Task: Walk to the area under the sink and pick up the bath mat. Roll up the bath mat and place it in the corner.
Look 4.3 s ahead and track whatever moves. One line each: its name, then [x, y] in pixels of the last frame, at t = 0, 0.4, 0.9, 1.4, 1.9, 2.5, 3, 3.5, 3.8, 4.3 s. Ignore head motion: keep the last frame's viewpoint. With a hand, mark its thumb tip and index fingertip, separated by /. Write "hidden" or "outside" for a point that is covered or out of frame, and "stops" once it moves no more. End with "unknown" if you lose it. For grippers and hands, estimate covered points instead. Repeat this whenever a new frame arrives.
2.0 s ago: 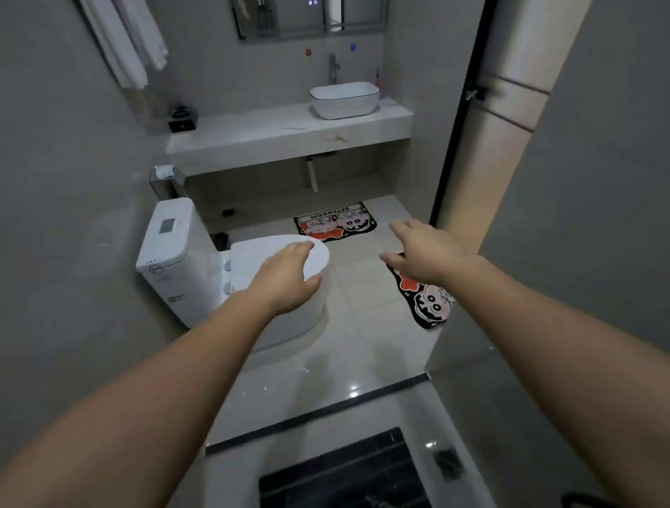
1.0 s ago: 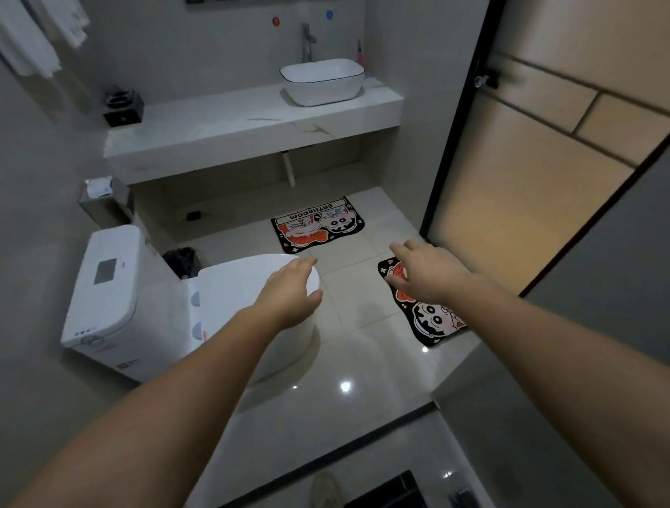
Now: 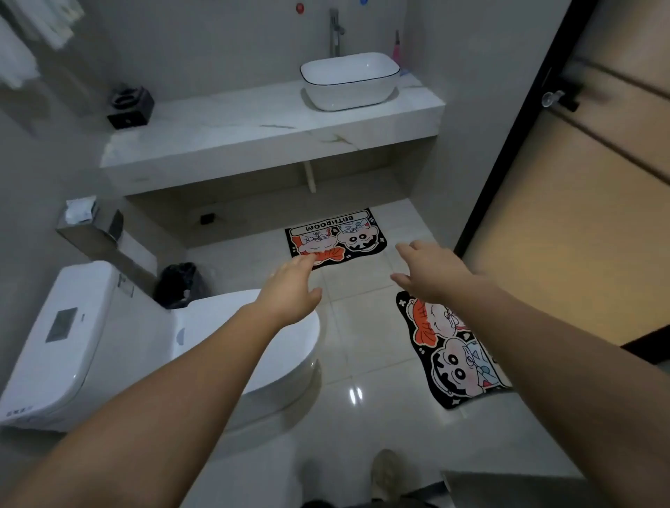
left hand: [319, 285]/[315, 249] [318, 259]/[312, 230] [305, 214]/[302, 191] [316, 190]/[313, 173] [332, 170]/[327, 159] [313, 153]/[313, 145] [306, 160]/[311, 153] [322, 195]/[323, 187] [326, 212]/[325, 203] [337, 225]/[337, 216]
right hand: [390, 271]/[399, 244] [387, 241]/[393, 221] [361, 198]/[367, 183] [368, 175]/[373, 164] [377, 151]/[377, 143] [349, 141]/[351, 136] [345, 146]/[350, 143] [345, 189]/[346, 185] [347, 209]/[347, 203] [362, 219]/[366, 216]

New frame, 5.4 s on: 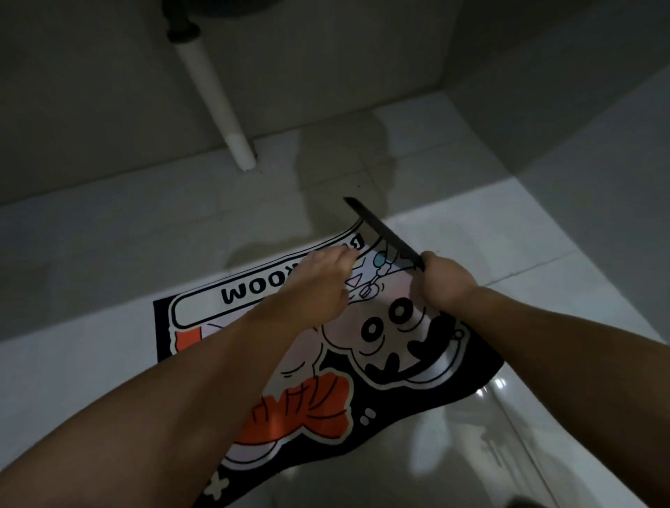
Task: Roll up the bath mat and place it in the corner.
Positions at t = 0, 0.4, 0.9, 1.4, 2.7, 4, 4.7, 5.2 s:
cartoon bath mat: [319, 344] [343, 322] [336, 310] [317, 294] [331, 314] [337, 317] [350, 305] [348, 282]
left hand: [348, 284]/[356, 247] [359, 235]/[356, 229] [337, 234]/[320, 222] [243, 205]/[303, 188] [300, 225]/[303, 216] [307, 231]/[303, 206] [334, 245]/[311, 227] [316, 233]/[311, 220]
right hand: [422, 280]/[421, 268] [425, 239]/[387, 217] [364, 219]/[358, 200] [390, 177]/[314, 145] [364, 231]/[331, 182] [383, 225]/[350, 194] [372, 248]/[365, 239] [355, 249]/[358, 208]

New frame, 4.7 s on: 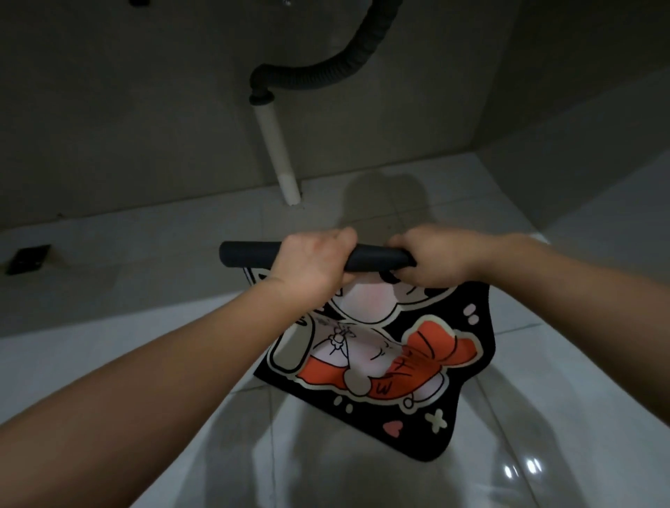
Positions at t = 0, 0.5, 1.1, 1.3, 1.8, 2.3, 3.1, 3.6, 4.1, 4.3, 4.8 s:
cartoon bath mat: [368, 325] [368, 303] [371, 311] [366, 302] [366, 295] [359, 286] [363, 282] [362, 281] [367, 273] [360, 280] [366, 282]
left hand: [360, 267]/[343, 249] [346, 255]/[344, 244] [345, 290]/[345, 271] [340, 272]/[340, 257] [348, 286]/[353, 251] [346, 272]/[344, 253] [347, 274]/[346, 253] [338, 279]/[336, 265] [342, 295]/[343, 268] [337, 282]/[333, 268] [353, 301]/[345, 275]
right hand: [392, 272]/[386, 265] [377, 269]/[383, 237] [393, 263]/[389, 251] [382, 283]/[382, 258] [396, 261]/[392, 250] [388, 282]/[385, 268] [392, 287]/[382, 272] [386, 275]/[378, 255] [399, 260]/[388, 251] [386, 280]/[379, 258] [391, 277]/[384, 263]

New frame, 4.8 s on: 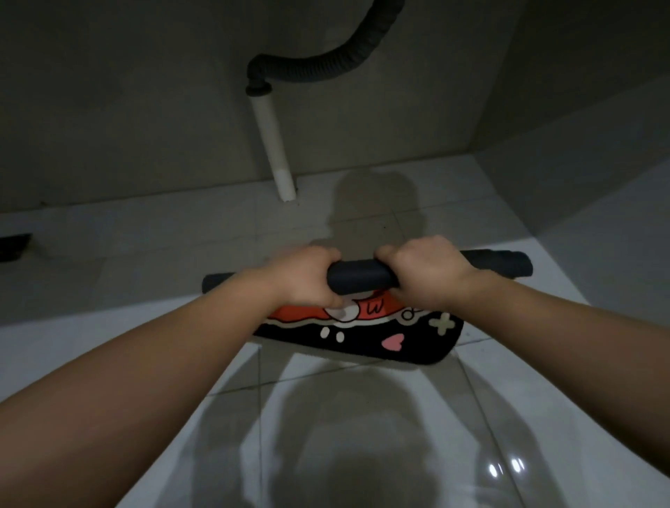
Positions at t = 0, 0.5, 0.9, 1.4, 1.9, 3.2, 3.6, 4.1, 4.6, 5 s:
cartoon bath mat: [363, 285] [354, 284] [360, 281] [364, 278] [349, 275] [422, 288] [409, 310] [409, 300] [424, 300] [450, 290]
left hand: [349, 304]/[341, 277] [333, 295]/[334, 270] [349, 306]/[341, 280] [346, 300]/[346, 270] [330, 286]/[336, 261] [448, 330]/[428, 294] [445, 333]/[423, 291] [439, 305]/[404, 266] [449, 299]/[421, 256] [468, 319]/[449, 268]
right hand: [389, 280]/[381, 265] [378, 321]/[372, 292] [385, 304]/[380, 268] [382, 284]/[383, 266] [392, 308]/[384, 280] [416, 189]/[418, 196] [371, 235]/[373, 209] [362, 250]/[370, 203] [375, 244]/[385, 192] [462, 248]/[469, 239]

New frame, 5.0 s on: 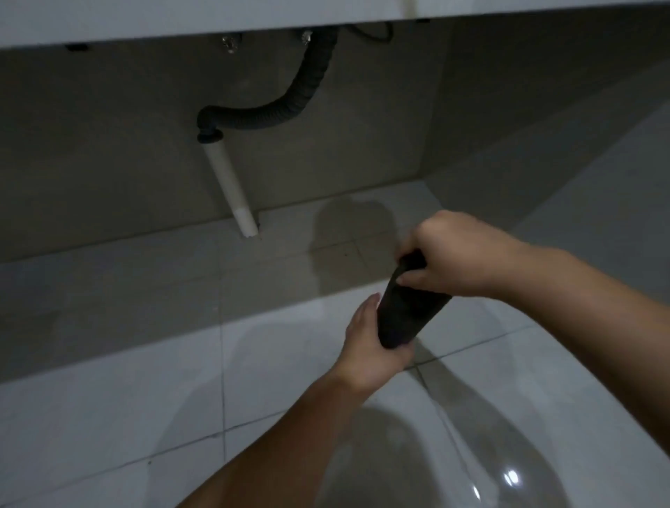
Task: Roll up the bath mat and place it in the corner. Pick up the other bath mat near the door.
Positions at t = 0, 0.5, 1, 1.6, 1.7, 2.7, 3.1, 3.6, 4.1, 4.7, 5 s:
cartoon bath mat: [403, 312] [423, 266] [444, 251] [466, 240] [466, 240] [477, 275] [477, 275] [477, 275] hidden hidden hidden
left hand: [412, 341]/[394, 293] [458, 242]/[470, 258] [492, 235]/[490, 250] [513, 259]/[498, 259] [515, 257]/[502, 263] [522, 304]/[525, 304] outside outside unknown
right hand: [392, 276]/[399, 268] [484, 287]/[478, 279] [528, 272]/[522, 241] [528, 291]/[521, 271] [524, 286]/[519, 263] [554, 329]/[546, 321] outside outside unknown

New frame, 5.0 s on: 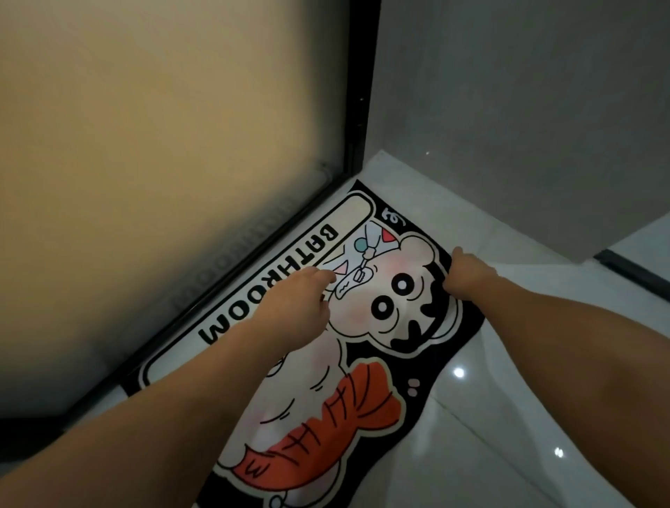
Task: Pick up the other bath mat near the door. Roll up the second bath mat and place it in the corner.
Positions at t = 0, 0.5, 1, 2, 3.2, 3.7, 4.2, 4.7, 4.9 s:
cartoon bath mat: [333, 340] [329, 336] [395, 358] [378, 370] [366, 369] [380, 370] [363, 353] [369, 353] [348, 347]
left hand: [325, 294]/[334, 269] [332, 280]/[338, 247] [348, 245]/[372, 223] [348, 256]/[333, 241] [326, 247]/[330, 236] [359, 271]/[350, 241] [354, 261]/[355, 244] [348, 278]/[346, 264] [364, 280]/[356, 259]
right hand: [447, 284]/[458, 262] [437, 263]/[435, 259] [473, 247]/[476, 215] [474, 255]/[441, 193] [446, 262]/[454, 248] [432, 263]/[431, 240] [413, 310]/[422, 290] [390, 309]/[402, 273] [400, 311]/[397, 284]

